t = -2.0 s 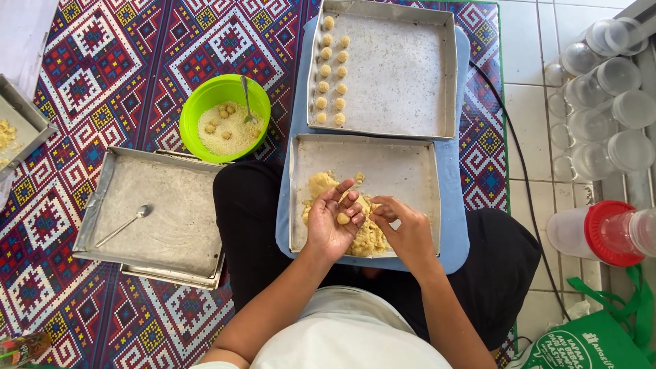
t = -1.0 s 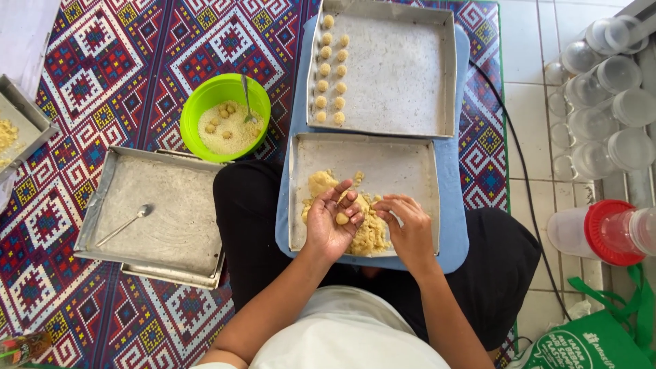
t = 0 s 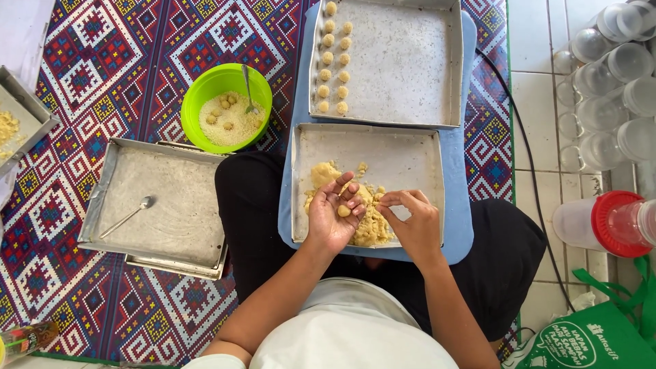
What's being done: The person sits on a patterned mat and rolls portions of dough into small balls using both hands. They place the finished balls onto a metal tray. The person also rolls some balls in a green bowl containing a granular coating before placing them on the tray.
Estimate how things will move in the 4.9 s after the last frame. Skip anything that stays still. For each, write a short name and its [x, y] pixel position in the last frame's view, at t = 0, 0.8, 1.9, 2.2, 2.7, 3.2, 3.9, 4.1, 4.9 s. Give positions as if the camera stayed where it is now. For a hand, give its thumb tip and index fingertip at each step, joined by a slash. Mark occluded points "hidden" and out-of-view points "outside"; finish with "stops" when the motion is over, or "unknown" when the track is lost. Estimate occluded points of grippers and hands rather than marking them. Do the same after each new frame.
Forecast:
small yellow dough ball: [344, 210] hidden [363, 209] [362, 211] [358, 212] hidden hidden hidden hidden
left hand: [333, 184]/[349, 175] [339, 183]/[366, 169] [340, 187]/[362, 172] [340, 186]/[363, 171] [341, 185]/[365, 171] [322, 186]/[349, 160] [347, 165]/[387, 169] [322, 198]/[345, 162] [308, 192]/[326, 159]
right hand: [379, 206]/[380, 202] [352, 217]/[339, 207] [363, 210]/[356, 199] [357, 216]/[353, 202] [351, 220]/[352, 203] [322, 221]/[314, 174] [324, 213]/[324, 162] [310, 246]/[302, 191] [311, 240]/[310, 179]

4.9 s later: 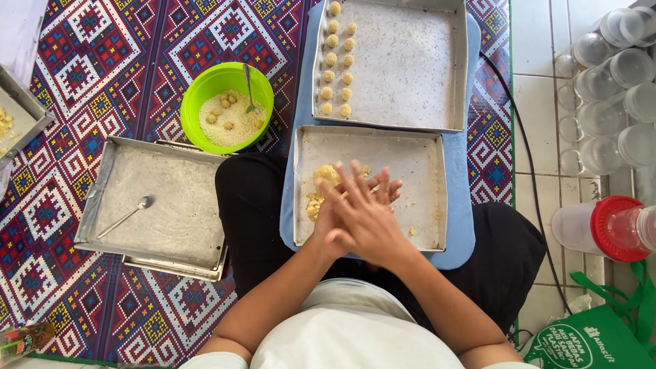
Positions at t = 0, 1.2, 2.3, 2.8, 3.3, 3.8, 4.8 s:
left hand: [313, 194]/[332, 160] [317, 235]/[318, 174] [304, 182]/[322, 138] [335, 175]/[372, 156] [340, 176]/[376, 166] [343, 186]/[372, 172] [342, 195]/[364, 179]
right hand: [317, 243]/[315, 180] [302, 268]/[291, 201] [315, 248]/[310, 185] [323, 249]/[310, 193] [354, 221]/[341, 214] [370, 211]/[367, 196] [377, 221]/[373, 205]

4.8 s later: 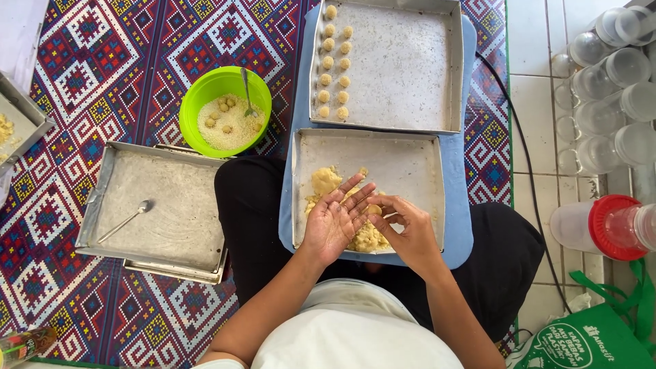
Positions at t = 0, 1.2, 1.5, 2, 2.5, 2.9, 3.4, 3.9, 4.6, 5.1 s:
small yellow dough ball: [374, 210] [376, 211] [376, 210] [377, 211] [375, 210] [379, 208] [380, 208] [381, 208] [353, 214] hidden
left hand: [336, 192]/[359, 176] [338, 196]/[359, 179] [339, 197]/[359, 179] [339, 197]/[358, 180] [338, 197]/[358, 179] [340, 197]/[359, 180] [340, 197]/[359, 180] [339, 197]/[359, 180] [348, 181]/[378, 169] [340, 185]/[323, 159]
right hand: [371, 217]/[367, 201] [372, 217]/[371, 205] [371, 218]/[372, 202] [371, 219]/[373, 204] [369, 218]/[371, 200] [372, 216]/[374, 198] [375, 214]/[377, 195] [374, 214]/[374, 200] [346, 219]/[350, 207] [315, 242]/[311, 187]

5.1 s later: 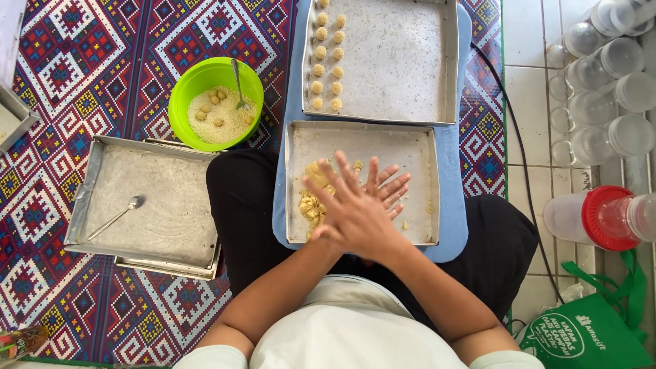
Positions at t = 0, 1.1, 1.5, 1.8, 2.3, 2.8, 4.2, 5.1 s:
left hand: [335, 178]/[318, 151] [341, 162]/[383, 148] [344, 164]/[384, 161] [324, 209]/[332, 151] [372, 154]/[350, 137] [381, 157]/[442, 142] [339, 153]/[381, 140] [336, 165]/[368, 149]
right hand: [310, 237]/[305, 180] [307, 237]/[302, 167] [303, 248]/[294, 177] [302, 247]/[294, 178] [300, 268]/[286, 194] [302, 274]/[287, 199] [349, 199]/[349, 181] [350, 206]/[346, 191]

